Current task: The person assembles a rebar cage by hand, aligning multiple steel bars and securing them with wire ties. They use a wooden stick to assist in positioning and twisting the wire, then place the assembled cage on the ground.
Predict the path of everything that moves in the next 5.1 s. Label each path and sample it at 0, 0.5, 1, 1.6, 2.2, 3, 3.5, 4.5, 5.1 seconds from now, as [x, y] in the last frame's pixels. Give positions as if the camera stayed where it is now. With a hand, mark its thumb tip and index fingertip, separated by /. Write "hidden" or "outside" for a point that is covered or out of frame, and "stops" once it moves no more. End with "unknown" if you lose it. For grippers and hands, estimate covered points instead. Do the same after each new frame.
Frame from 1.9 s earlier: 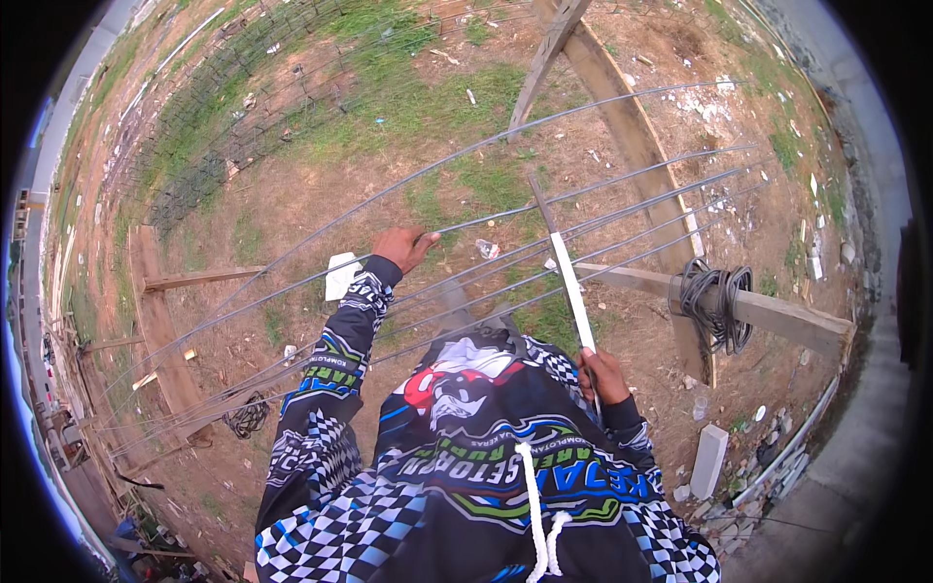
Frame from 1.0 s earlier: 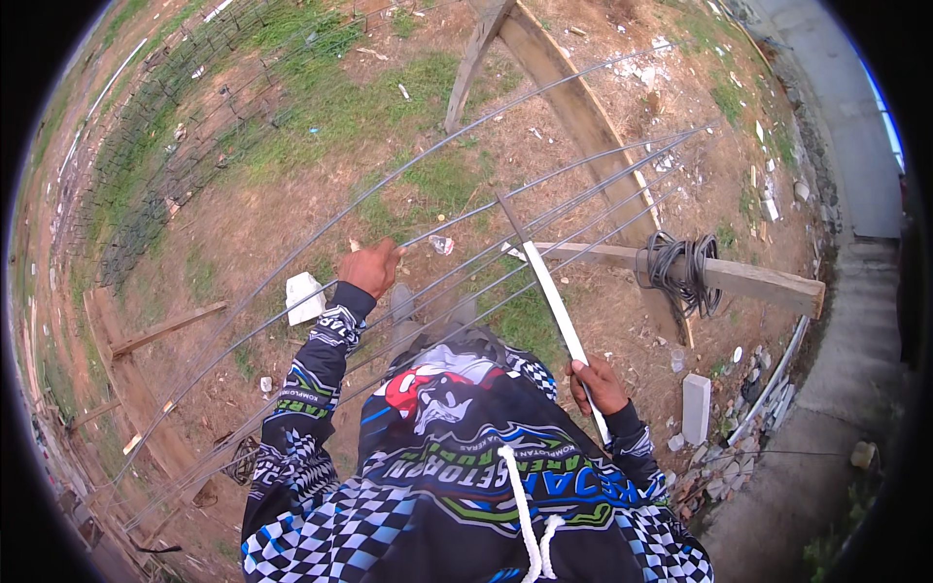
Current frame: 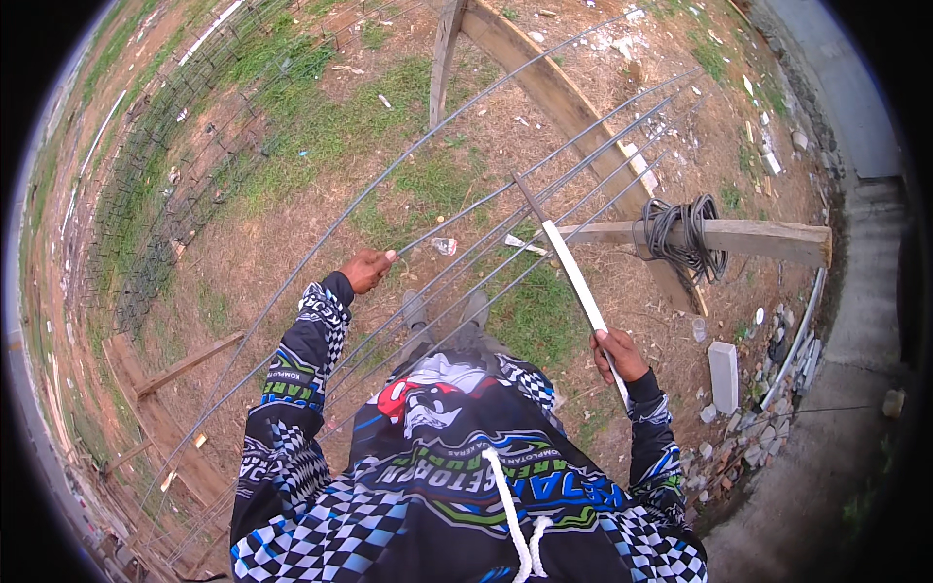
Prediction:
metal rebar bending tool: [574, 277] [590, 265] [573, 267] [585, 234] [582, 269] [598, 285] [606, 287] [647, 199] [627, 216]
long steel rebar rod: [405, 249] [403, 247] [402, 237] [395, 244] [394, 254] [424, 229] [442, 196] [415, 125] [447, 201]
left hand: [394, 256]/[379, 274] [392, 248]/[375, 271] [389, 244]/[374, 264] [385, 249]/[375, 269] [327, 307]/[325, 320] [419, 219]/[422, 242] [448, 198]/[437, 205] [410, 111]/[396, 110] [448, 207]/[434, 208]
right hand: [600, 331]/[594, 348] [618, 316]/[612, 334] [593, 316]/[586, 335] [610, 310]/[618, 316] [576, 347]/[578, 358] [579, 349]/[579, 360] [587, 355]/[587, 364] [630, 279]/[631, 273] [630, 282]/[630, 278]

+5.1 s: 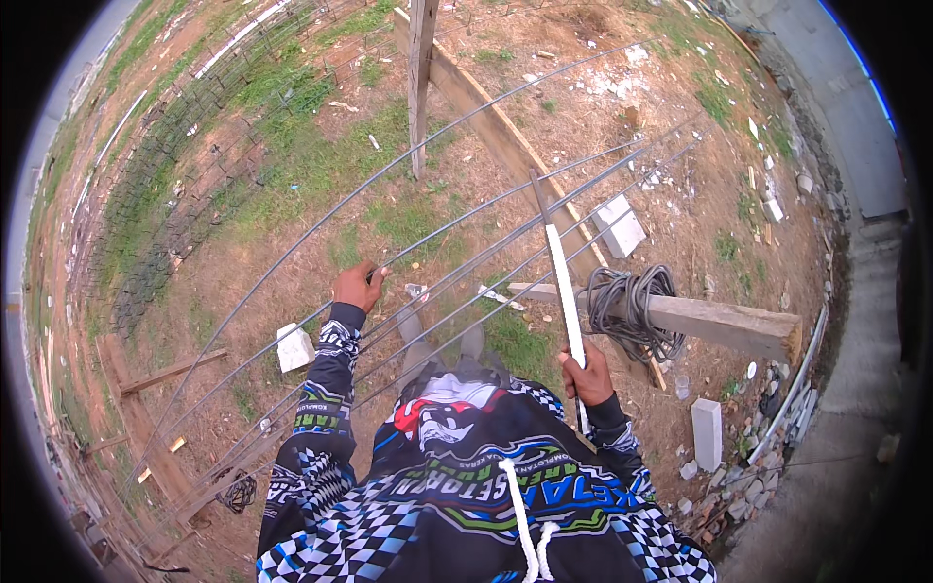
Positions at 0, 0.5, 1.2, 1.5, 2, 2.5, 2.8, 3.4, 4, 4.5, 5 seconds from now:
metal rebar bending tool: [564, 286] [547, 263] [352, 354] [355, 404] [400, 453] [398, 467] [356, 456] [353, 467] [307, 456] [282, 472] [290, 473]
long steel rebar rod: [386, 262] [274, 343] [263, 369] [243, 370] [251, 430] [222, 405] [194, 377] [220, 429] [216, 425] [208, 406] [214, 405]
left hand: [385, 270]/[376, 269] [312, 333]/[297, 323] [224, 402]/[221, 398] [198, 407]/[195, 406] [232, 461]/[227, 459] [221, 412]/[219, 404] [197, 383]/[197, 375] [251, 409]/[250, 403] [200, 439]/[200, 434] [182, 429]/[179, 429] [186, 426]/[185, 425]
right hand: [560, 358]/[563, 353] [554, 348]/[557, 344] [379, 437]/[385, 431] [363, 491]/[370, 485] [385, 520]/[391, 514] [389, 529]/[393, 524] [356, 520]/[361, 516] [347, 520]/[353, 516] [323, 522]/[328, 521] [296, 527]/[303, 532] [299, 525]/[304, 525]

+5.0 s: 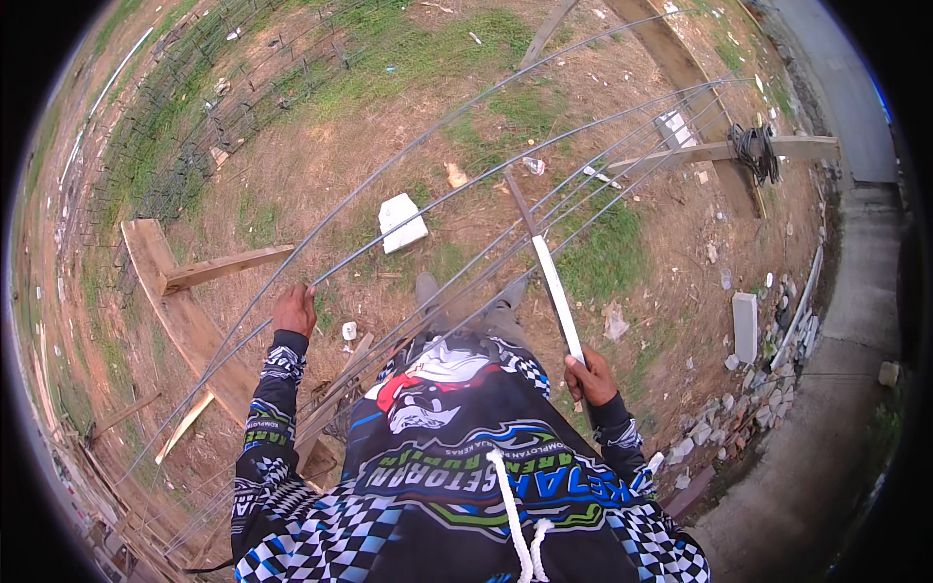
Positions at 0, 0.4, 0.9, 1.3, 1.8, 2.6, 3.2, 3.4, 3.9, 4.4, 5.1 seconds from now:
metal rebar bending tool: [554, 283] [562, 295] [583, 292] [582, 288] [557, 280] [579, 275] [578, 287] [568, 288] [547, 277] [528, 265] [674, 216]
long steel rebar rod: [372, 243] [380, 267] [378, 286] [379, 276] [379, 262] [375, 265] [384, 264] [381, 266] [359, 259] [365, 243] [403, 217]
left hand: [312, 288]/[302, 292] [322, 312]/[311, 318] [334, 320]/[323, 322] [333, 313]/[323, 319] [330, 304]/[321, 309] [339, 294]/[329, 298] [416, 255]/[402, 257] [407, 258]/[391, 262] [304, 304]/[294, 317] [306, 296]/[298, 306] [324, 277]/[308, 288]
right hand: [569, 358]/[566, 361] [569, 372]/[564, 380] [605, 354]/[593, 363] [604, 342]/[594, 351] [571, 330]/[561, 339] [606, 337]/[596, 349] [604, 346]/[594, 358] [592, 347]/[584, 359] [567, 338]/[557, 349] [542, 319]/[534, 329] [672, 258]/[665, 273]

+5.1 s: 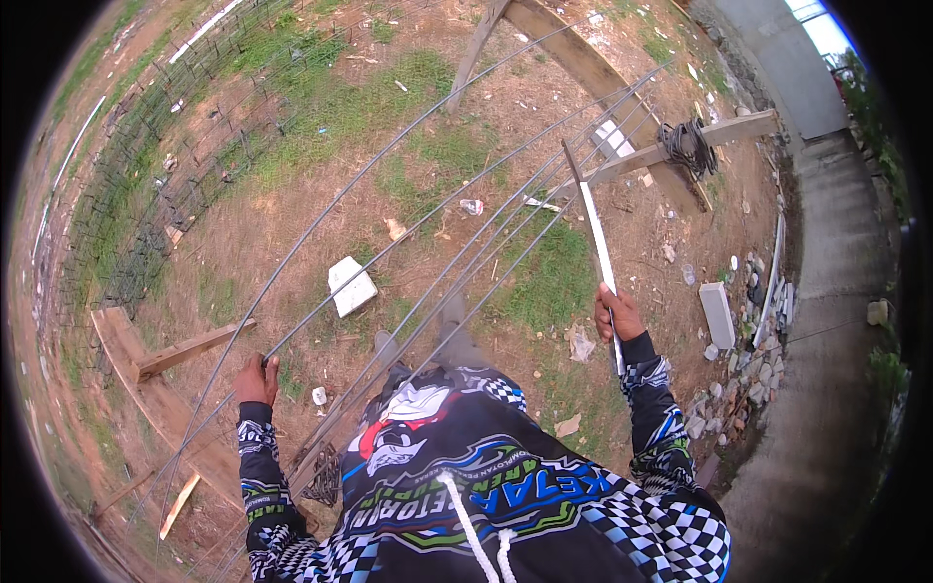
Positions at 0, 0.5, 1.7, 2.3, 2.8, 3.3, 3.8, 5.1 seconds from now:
metal rebar bending tool: [599, 240] [612, 200] [551, 167] [418, 367] [436, 420] [419, 424] [420, 420] [390, 472]
long steel rebar rod: [337, 290] [345, 286] [299, 359] [255, 442] [268, 425] [263, 424] [270, 426] [229, 480]
left hand: [273, 359]/[262, 369] [268, 354]/[259, 375] [354, 311]/[342, 328] [234, 470]/[232, 469] [240, 464]/[237, 470] [242, 464]/[240, 471] [251, 467]/[249, 473] [213, 508]/[211, 512]
right hand: [603, 285]/[600, 301] [636, 231]/[634, 248] [557, 244]/[564, 248] [466, 434]/[480, 438] [478, 472]/[479, 479] [451, 470]/[448, 476] [451, 462]/[448, 470] [438, 515]/[445, 514]

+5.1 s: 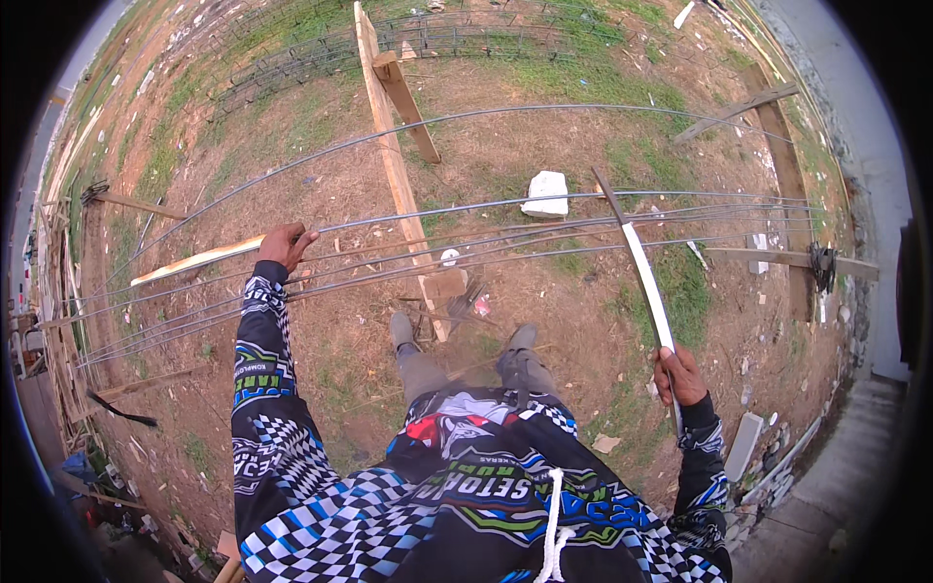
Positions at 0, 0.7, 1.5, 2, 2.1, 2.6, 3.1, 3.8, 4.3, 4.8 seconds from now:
metal rebar bending tool: [650, 286] [503, 312] [456, 317] [539, 281] [542, 285] [342, 306] [319, 329] [266, 295] [204, 291] [175, 353]
long steel rebar rod: [372, 222] [343, 214] [341, 216] [335, 210] [334, 216] [285, 239] [289, 257] [180, 283] [138, 289] [154, 278]
left hand: [315, 234]/[298, 241] [328, 217]/[316, 226] [331, 223]/[315, 228] [304, 225]/[300, 220] [281, 237]/[278, 235] [245, 250]/[246, 252] [229, 270]/[227, 271] [161, 293]/[154, 285] [140, 294]/[136, 291] [118, 289]/[120, 291]
right hand: [665, 349]/[656, 360] [506, 368]/[498, 378] [447, 355]/[441, 362] [522, 380]/[524, 376] [511, 381]/[513, 386] [318, 369]/[325, 368] [288, 387]/[299, 385] [264, 364]/[274, 374] [205, 358]/[216, 363] [166, 401]/[173, 406]

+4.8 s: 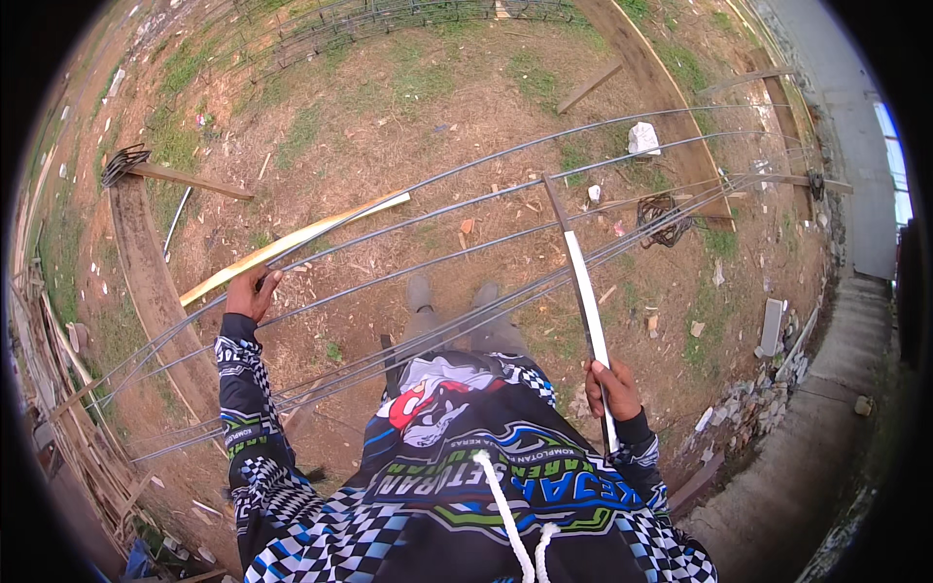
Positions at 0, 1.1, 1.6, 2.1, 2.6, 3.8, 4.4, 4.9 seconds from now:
metal rebar bending tool: [586, 296] [625, 299] [638, 278] [627, 277] [618, 273] [591, 299] [533, 311] [529, 312]
long steel rebar rod: [379, 233] [376, 240] [376, 248] [377, 253] [378, 250] [347, 274] stops
left hand: [280, 274]/[272, 280] [270, 282]/[258, 293] [272, 287]/[261, 296] [281, 302]/[269, 313] [279, 303]/[268, 314] [272, 312]/[266, 313] [276, 309]/[267, 320] [270, 309]/[263, 313]
right hand: [595, 363]/[587, 369] [647, 349]/[635, 326] [674, 327]/[653, 323] [656, 316]/[639, 317] [641, 315]/[625, 310] [647, 374]/[631, 350] [569, 391]/[563, 364] [552, 390]/[550, 361]

